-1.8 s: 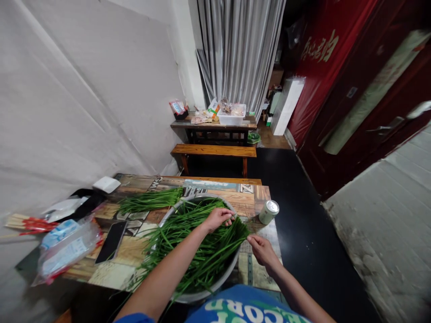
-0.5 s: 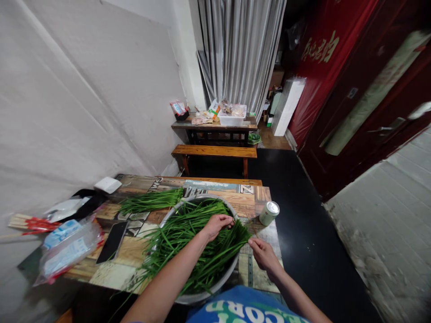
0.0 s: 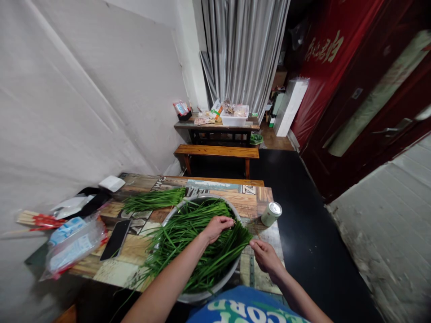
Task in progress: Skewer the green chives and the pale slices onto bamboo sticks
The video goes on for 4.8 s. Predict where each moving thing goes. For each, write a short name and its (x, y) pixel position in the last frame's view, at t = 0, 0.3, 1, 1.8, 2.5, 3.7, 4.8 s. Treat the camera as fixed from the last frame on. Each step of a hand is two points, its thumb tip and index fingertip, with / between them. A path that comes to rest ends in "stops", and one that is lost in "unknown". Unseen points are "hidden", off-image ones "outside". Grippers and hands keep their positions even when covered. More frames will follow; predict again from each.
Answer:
left hand: (234, 224)/(235, 224) (233, 225)/(235, 225) (217, 206)/(219, 206) (218, 211)/(220, 210) (217, 209)/(219, 207) (217, 205)/(220, 203) (226, 213)/(229, 211)
right hand: (251, 241)/(248, 246) (251, 241)/(249, 246) (251, 240)/(249, 245) (250, 241)/(248, 245) (249, 242)/(246, 245) (249, 235)/(246, 239) (248, 233)/(244, 237)

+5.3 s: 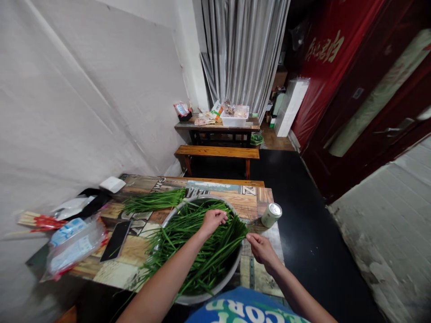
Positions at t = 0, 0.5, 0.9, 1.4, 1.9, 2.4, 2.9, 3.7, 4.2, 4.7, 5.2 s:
left hand: (226, 212)/(228, 217) (219, 210)/(220, 211) (215, 201)/(217, 200) (222, 213)/(224, 211) (231, 216)/(231, 215) (234, 219)/(235, 216) (236, 220)/(236, 218) (236, 224)/(238, 220) (235, 224)/(237, 222) (228, 221)/(231, 219) (225, 209)/(225, 211)
right hand: (247, 235)/(243, 238) (248, 236)/(245, 240) (249, 238)/(246, 241) (250, 239)/(247, 243) (251, 238)/(248, 242) (251, 237)/(248, 241) (251, 237)/(249, 241) (251, 238)/(249, 242) (251, 240)/(252, 248) stops

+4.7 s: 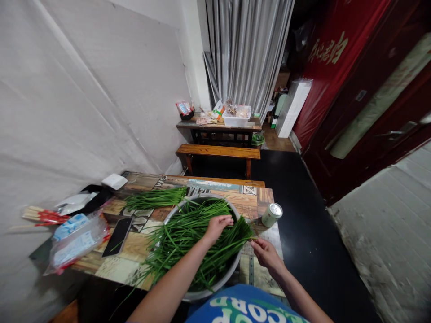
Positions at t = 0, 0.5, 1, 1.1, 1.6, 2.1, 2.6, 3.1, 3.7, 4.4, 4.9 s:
bamboo skewer threaded with green chives: (238, 233) (239, 233) (238, 232) (238, 233) (238, 231) (239, 231) (239, 231) (238, 232) (202, 210) (187, 210) (195, 199)
left hand: (230, 219)/(232, 217) (227, 208)/(227, 210) (227, 211)/(229, 210) (229, 212)/(230, 211) (235, 217)/(235, 216) (235, 217)/(235, 217) (235, 217)/(236, 217) (232, 219)/(234, 216) (187, 199)/(189, 200) (176, 211)/(167, 194) (176, 253)/(181, 243)
right hand: (252, 241)/(249, 242) (252, 239)/(251, 243) (252, 238)/(251, 243) (252, 238)/(250, 242) (252, 237)/(250, 241) (252, 238)/(250, 242) (252, 238)/(250, 242) (252, 235)/(254, 244) (226, 203)/(225, 211) (210, 202)/(205, 206) (224, 193)/(221, 196)

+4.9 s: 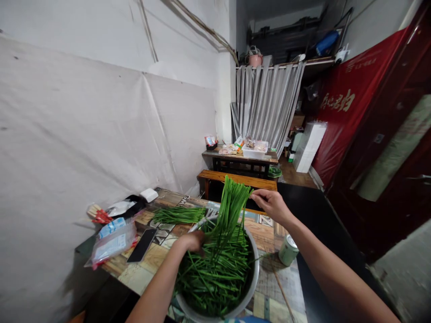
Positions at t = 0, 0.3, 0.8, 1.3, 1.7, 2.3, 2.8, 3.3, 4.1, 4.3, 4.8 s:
bamboo skewer threaded with green chives: (234, 198) (232, 206) (233, 201) (228, 212) (231, 217) (239, 263) (249, 257) (253, 255) (256, 247) (254, 243) (252, 243)
left hand: (208, 247)/(211, 240) (215, 220)/(220, 200) (222, 212)/(225, 203) (221, 206)/(225, 200) (227, 209)/(226, 215) (227, 227)/(229, 227) (245, 213)/(245, 213) (238, 223)/(239, 225) (242, 219)/(243, 219) (245, 225)/(246, 222) (247, 228)/(248, 228)
right hand: (252, 196)/(249, 200) (248, 202)/(244, 207) (252, 200)/(248, 204) (247, 206)/(245, 213) (248, 218)/(243, 210) (257, 270)/(253, 261) (264, 266)/(261, 259) (268, 264)/(264, 257) (269, 252)/(264, 248) (267, 246)/(261, 243) (265, 246)/(259, 246)

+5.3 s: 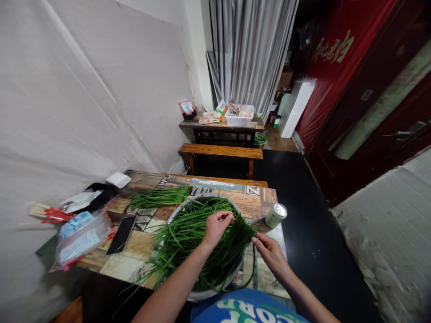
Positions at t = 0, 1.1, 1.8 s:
bamboo skewer threaded with green chives: (239, 234) (241, 235) (240, 220)
left hand: (232, 216)/(233, 214) (236, 218)/(237, 216) (242, 240)/(249, 228)
right hand: (253, 239)/(247, 240) (255, 239)/(250, 241) (256, 223)/(255, 229)

